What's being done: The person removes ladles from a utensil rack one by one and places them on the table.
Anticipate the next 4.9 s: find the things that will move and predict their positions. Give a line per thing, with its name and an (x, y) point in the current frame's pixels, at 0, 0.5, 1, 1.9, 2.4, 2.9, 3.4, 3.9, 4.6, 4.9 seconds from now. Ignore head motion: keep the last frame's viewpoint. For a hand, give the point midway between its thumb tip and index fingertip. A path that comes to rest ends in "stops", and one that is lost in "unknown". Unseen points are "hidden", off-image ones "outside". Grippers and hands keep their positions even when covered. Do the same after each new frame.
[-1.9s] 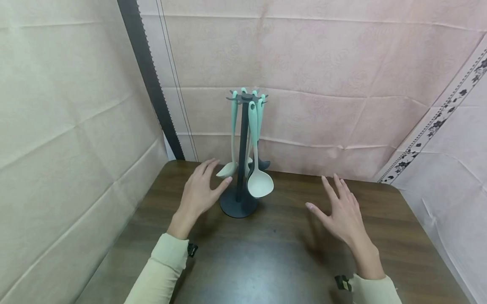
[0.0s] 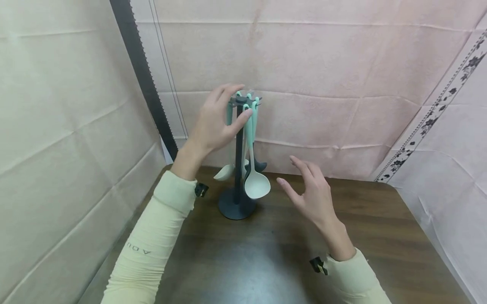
white ladle with mint handle: (252, 155) (252, 155) (252, 155) (251, 154) (251, 157) (253, 158) (253, 162) (258, 159) (264, 165) (267, 165)
left hand: (245, 98) (251, 94) (250, 96) (251, 100) (252, 100) (252, 100) (253, 100) (255, 101) (255, 101) (252, 98)
right hand: (284, 170) (264, 155) (251, 130) (248, 131) (248, 134) (249, 133) (250, 134) (257, 131) (262, 137) (264, 138)

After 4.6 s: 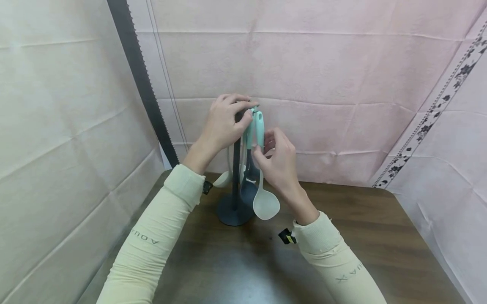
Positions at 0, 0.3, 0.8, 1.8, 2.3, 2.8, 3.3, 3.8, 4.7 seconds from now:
white ladle with mint handle: (261, 170) (263, 170) (265, 173) (270, 178) (281, 182) (291, 187) (303, 189) (310, 191) (330, 197)
left hand: (252, 107) (248, 104) (236, 103) (238, 101) (239, 99) (240, 104) stops
right hand: (258, 142) (261, 143) (263, 146) (267, 149) (279, 152) (289, 158) (299, 161) (309, 162) (330, 167)

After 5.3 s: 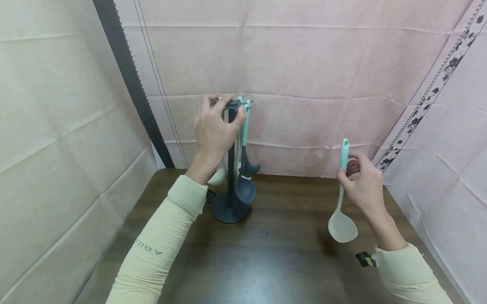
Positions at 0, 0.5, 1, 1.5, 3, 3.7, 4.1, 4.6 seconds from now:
white ladle with mint handle: (341, 193) (352, 197) (361, 202) (369, 207) (386, 226) (390, 235) (392, 238) (392, 242)
right hand: (342, 162) (352, 166) (361, 170) (368, 174) (376, 193) (376, 201) (378, 206) (377, 212)

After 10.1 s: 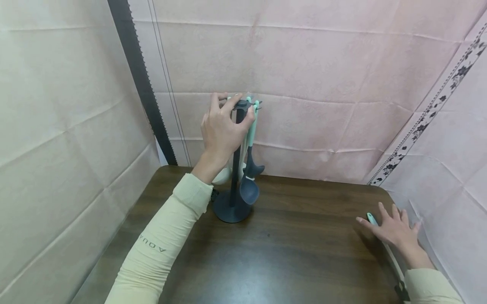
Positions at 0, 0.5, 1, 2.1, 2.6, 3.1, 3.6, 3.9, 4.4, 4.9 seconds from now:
right hand: (371, 210) (361, 201) (343, 193) (331, 187) (320, 180) (309, 173) (294, 163) (287, 161) (275, 154) (267, 144)

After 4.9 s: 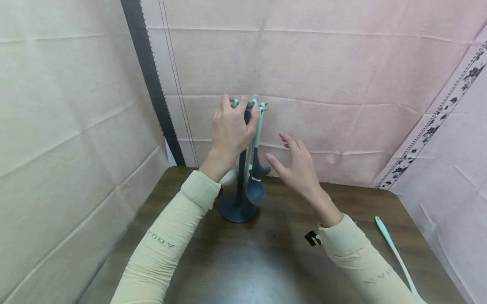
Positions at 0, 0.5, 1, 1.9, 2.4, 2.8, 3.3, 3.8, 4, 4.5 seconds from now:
dark ladle with mint handle: (256, 158) (256, 158) (256, 157) (258, 161) (261, 162) (263, 162) (269, 161) (273, 162) stops
right hand: (272, 144) (262, 135) (257, 129) (255, 135) (257, 135) (259, 136) (263, 136) (266, 134) (267, 134) (272, 134)

